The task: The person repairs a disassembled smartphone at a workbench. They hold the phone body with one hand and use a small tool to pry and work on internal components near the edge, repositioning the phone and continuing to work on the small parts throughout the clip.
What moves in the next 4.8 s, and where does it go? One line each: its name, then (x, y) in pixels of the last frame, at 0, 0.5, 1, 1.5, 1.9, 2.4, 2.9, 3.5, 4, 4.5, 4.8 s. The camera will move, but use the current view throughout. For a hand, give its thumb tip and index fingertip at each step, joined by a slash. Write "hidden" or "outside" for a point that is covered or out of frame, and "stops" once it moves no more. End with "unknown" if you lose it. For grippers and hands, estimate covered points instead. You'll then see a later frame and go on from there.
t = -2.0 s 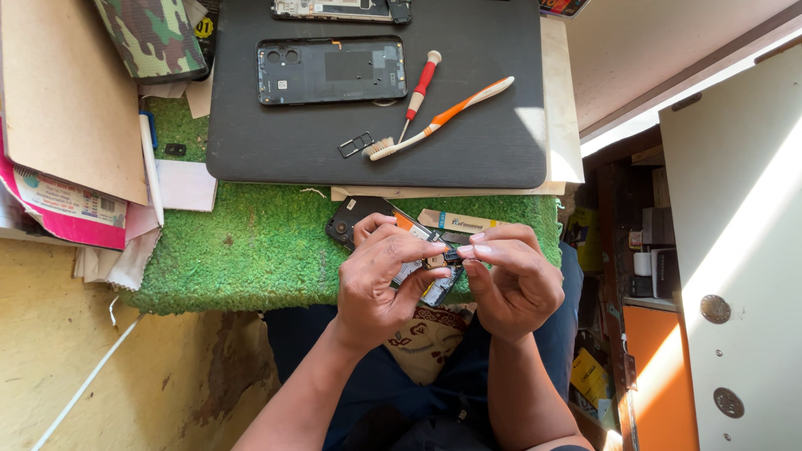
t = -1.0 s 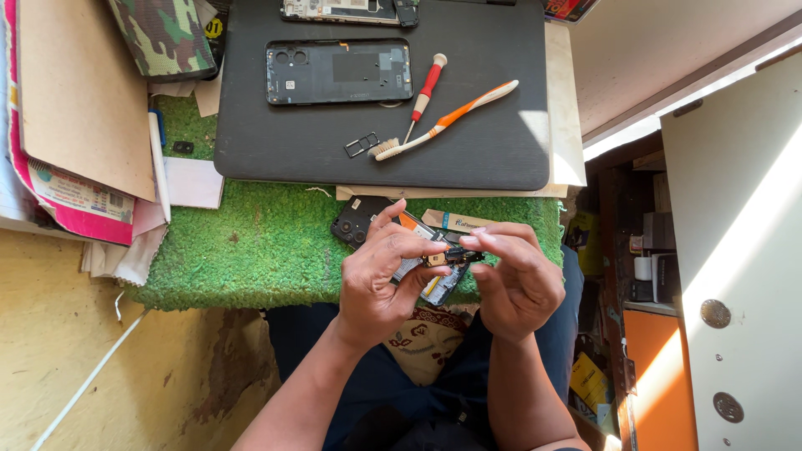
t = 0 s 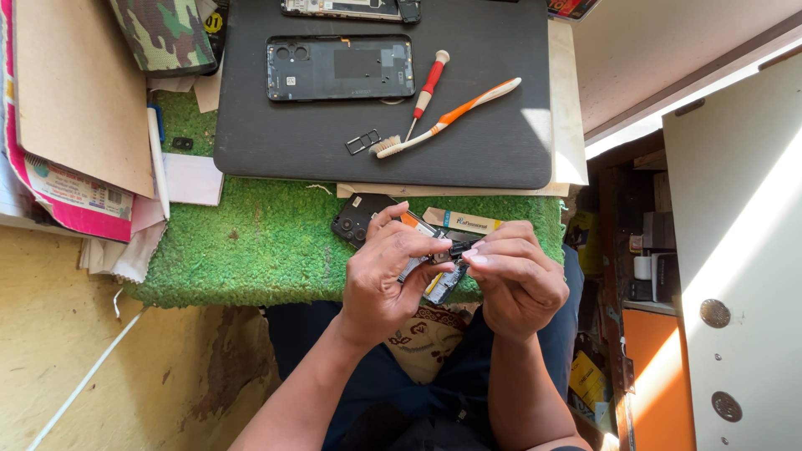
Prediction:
right hand: (464, 265)/(474, 256) (453, 265)/(466, 261) (451, 266)/(462, 262) (452, 266)/(463, 262) (444, 270)/(454, 265) (445, 268)/(457, 257) (455, 263)/(470, 243) (463, 255)/(478, 253) (459, 259)/(475, 256) stops

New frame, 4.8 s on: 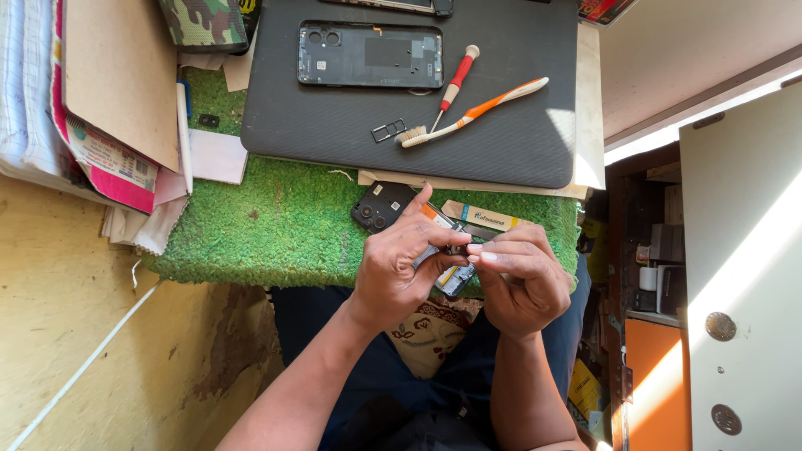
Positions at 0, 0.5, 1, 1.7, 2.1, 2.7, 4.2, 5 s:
small black phone speaker module: (457, 251) (459, 247) (470, 237) (464, 230) (463, 229) (463, 230) (442, 241) (446, 241)
left hand: (457, 253)/(464, 238) (457, 250)/(465, 234) (461, 247)/(454, 227) (455, 242)/(448, 222) (453, 242)/(447, 221) (455, 243)/(449, 225) (438, 234)/(435, 203) (445, 236)/(440, 206)
right hand: (469, 255)/(488, 255) (465, 257)/(492, 241) (475, 249)/(509, 229) (502, 243)/(517, 243) (493, 245)/(507, 249) (475, 248)/(495, 250) (457, 264)/(469, 250) (450, 265)/(456, 258)

